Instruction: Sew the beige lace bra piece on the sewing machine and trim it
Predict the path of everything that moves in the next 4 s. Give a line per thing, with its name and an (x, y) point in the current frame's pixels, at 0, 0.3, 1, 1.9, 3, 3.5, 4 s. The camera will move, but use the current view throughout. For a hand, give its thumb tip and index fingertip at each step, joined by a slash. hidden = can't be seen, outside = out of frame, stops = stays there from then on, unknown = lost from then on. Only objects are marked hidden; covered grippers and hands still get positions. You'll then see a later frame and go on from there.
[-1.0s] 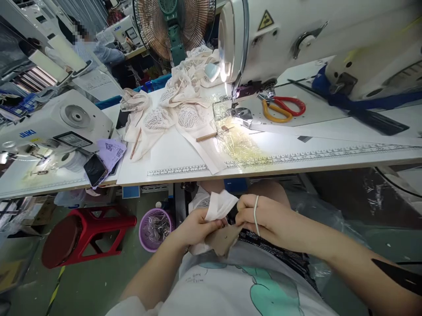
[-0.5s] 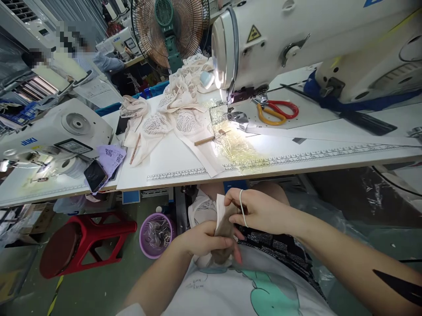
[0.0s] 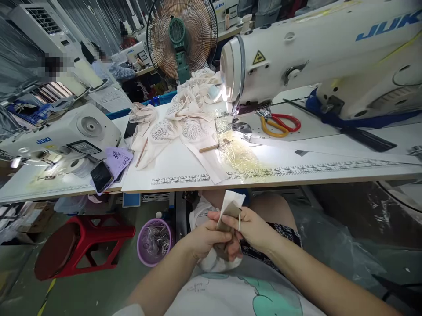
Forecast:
bundle of beige lace bra pieces: (223, 232) (223, 232) (198, 217) (234, 266) (222, 254) (219, 261) (210, 261)
white elastic loop: (239, 223) (236, 221) (245, 223) (223, 236) (212, 238) (217, 225) (209, 237)
left hand: (236, 237)/(238, 244) (229, 224)/(230, 235) (218, 254)/(222, 257) (219, 262)/(227, 273) (216, 250)/(226, 262) (203, 215)/(205, 227) (210, 250)/(210, 257)
right hand: (222, 216)/(212, 221) (220, 212)/(213, 209) (228, 227)/(223, 190) (215, 203)/(203, 209) unknown

